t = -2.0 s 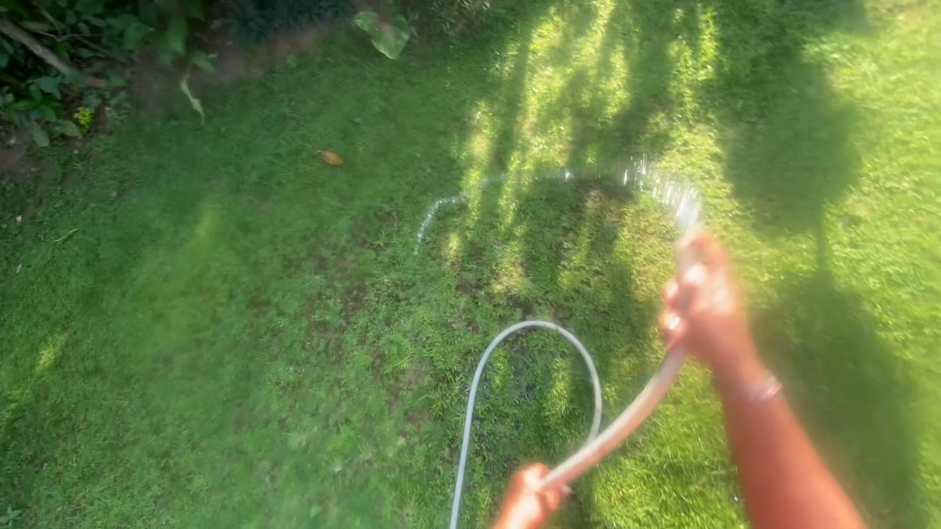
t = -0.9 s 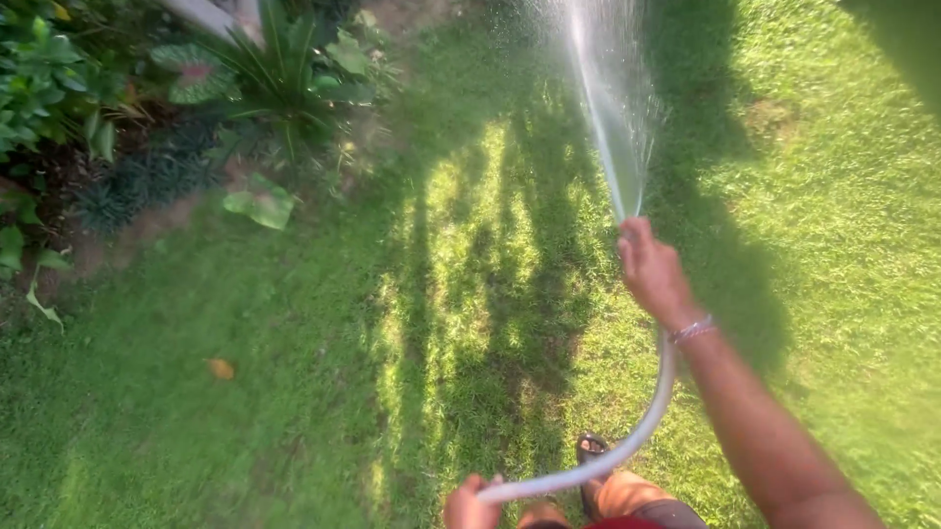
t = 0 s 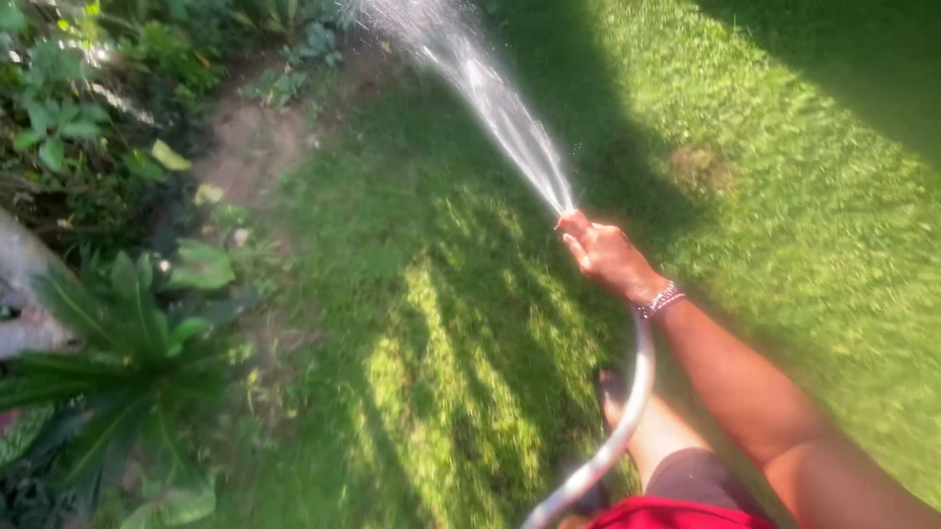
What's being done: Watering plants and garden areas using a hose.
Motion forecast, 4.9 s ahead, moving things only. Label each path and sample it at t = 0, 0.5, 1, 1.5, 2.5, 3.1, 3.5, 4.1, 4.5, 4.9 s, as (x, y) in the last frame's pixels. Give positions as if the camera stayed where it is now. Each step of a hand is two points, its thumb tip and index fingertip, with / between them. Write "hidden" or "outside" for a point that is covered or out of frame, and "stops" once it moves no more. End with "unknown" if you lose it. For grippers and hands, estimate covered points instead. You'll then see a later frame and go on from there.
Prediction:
white garden hose: (623, 429) (559, 162) (501, 4) outside outside outside outside outside outside outside
right hand: (567, 239)/(562, 223) (504, 44)/(501, 32) outside outside outside outside outside outside outside outside

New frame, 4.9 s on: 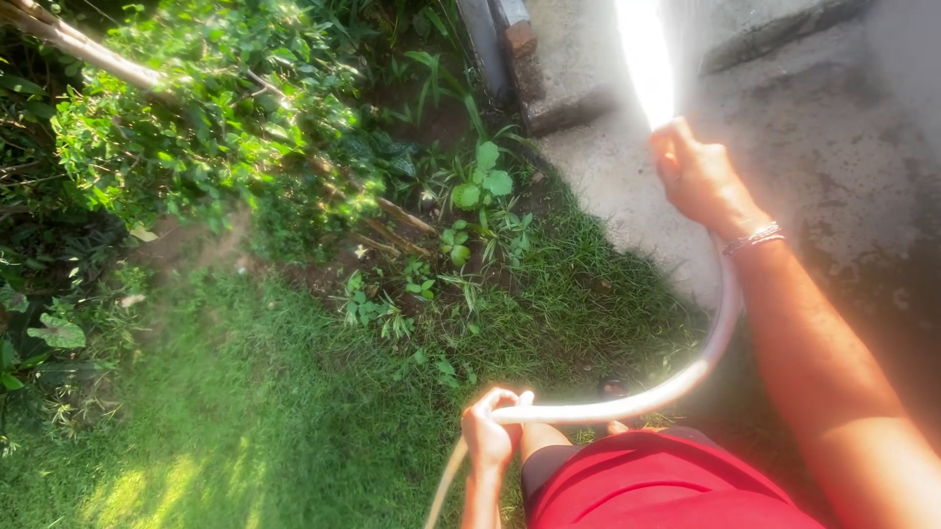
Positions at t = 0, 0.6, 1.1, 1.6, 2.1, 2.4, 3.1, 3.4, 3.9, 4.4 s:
white garden hose: (676, 386) (679, 393) (693, 382) (687, 403) (678, 400) (670, 387) (676, 398) (686, 425) (665, 506) outside
left hand: (529, 396)/(520, 402) (534, 403)/(525, 411) (551, 400)/(540, 408) (548, 410)/(540, 417) (542, 408)/(533, 414) (531, 406)/(524, 414) (532, 408)/(524, 414) (537, 427)/(531, 435) (533, 521)/(522, 528) outside
right hand: (664, 149)/(665, 133) (700, 135)/(709, 118) (739, 107)/(754, 85) (695, 157)/(698, 138) (757, 176)/(745, 200) (776, 184)/(759, 203) (749, 202)/(734, 223) (713, 232)/(708, 253) (705, 252)/(696, 278) (861, 383)/(851, 415)

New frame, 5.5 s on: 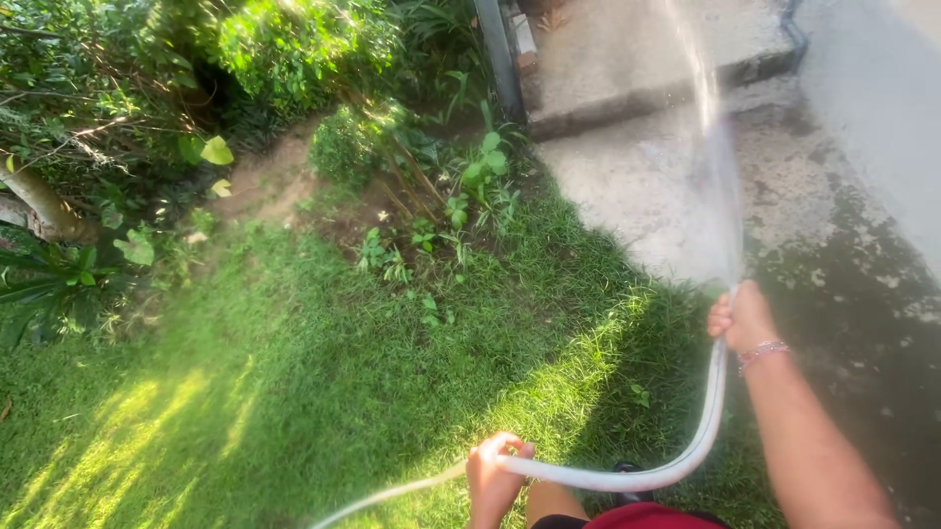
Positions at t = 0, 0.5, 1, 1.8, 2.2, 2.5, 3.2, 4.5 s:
white garden hose: (670, 473) outside outside outside (611, 517) (632, 497) (636, 447) (643, 524)
left hand: (530, 446)/(524, 451) (500, 473)/(492, 475) (452, 524)/outside outside (475, 511)/(472, 513) (499, 482)/(496, 485) (516, 469)/(508, 474) outside
right hand: (740, 282)/(726, 298) (654, 333)/(648, 354) (583, 352)/(581, 376) (591, 354)/(587, 372) (624, 295)/(619, 311) (646, 282)/(638, 303) (708, 260)/(697, 269) (596, 365)/(601, 384)

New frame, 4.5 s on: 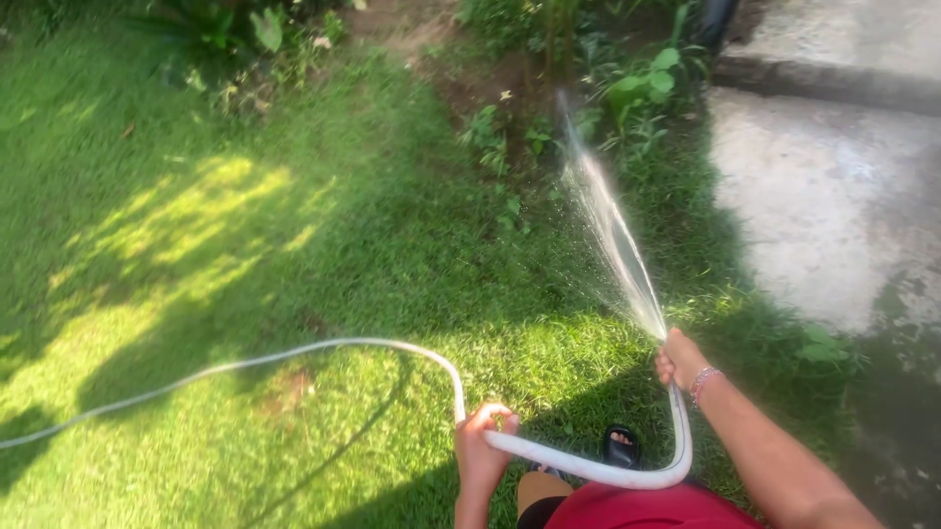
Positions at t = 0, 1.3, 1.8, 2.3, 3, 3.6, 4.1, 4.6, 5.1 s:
white garden hose: (647, 479) (444, 318) (403, 275) (399, 329) (348, 362) (360, 342) (369, 354) (375, 350) (389, 347)
right hand: (668, 332)/(664, 350) (403, 205)/(401, 226) (377, 145)/(374, 169) (382, 190)/(378, 211) (385, 199)/(376, 217) (402, 173)/(392, 190) (422, 217)/(411, 234) (450, 233)/(438, 242) (455, 228)/(442, 240)

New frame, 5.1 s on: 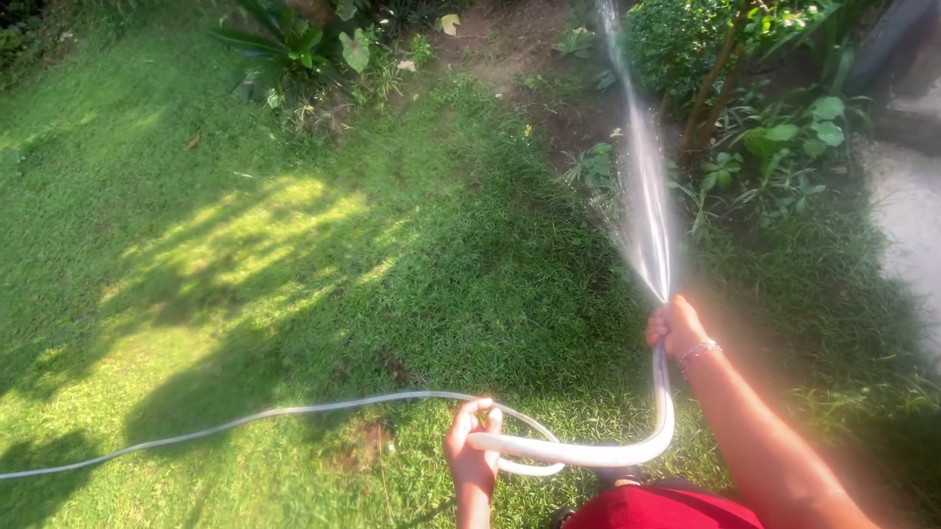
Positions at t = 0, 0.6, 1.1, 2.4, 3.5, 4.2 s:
white garden hose: (625, 454) (632, 432) (632, 426) (646, 486) (639, 471) (558, 411)
left hand: (497, 415)/(495, 404) (503, 399)/(497, 387) (503, 405)/(499, 393) (521, 414)/(521, 405) (522, 419)/(522, 411) (394, 433)/(383, 426)
right hand: (670, 296)/(662, 311) (634, 282)/(630, 300) (611, 281)/(613, 296) (700, 330)/(697, 343) (702, 339)/(690, 342) (592, 254)/(599, 246)

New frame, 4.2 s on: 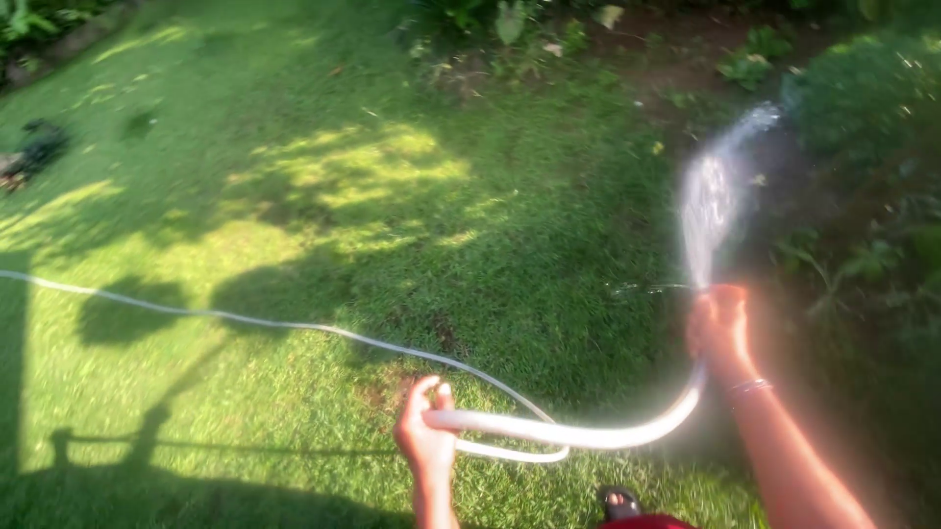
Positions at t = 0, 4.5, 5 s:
white garden hose: (610, 438) (519, 314) (489, 328)
right hand: (702, 298)/(713, 292) (515, 181)/(505, 201) (474, 168)/(467, 188)

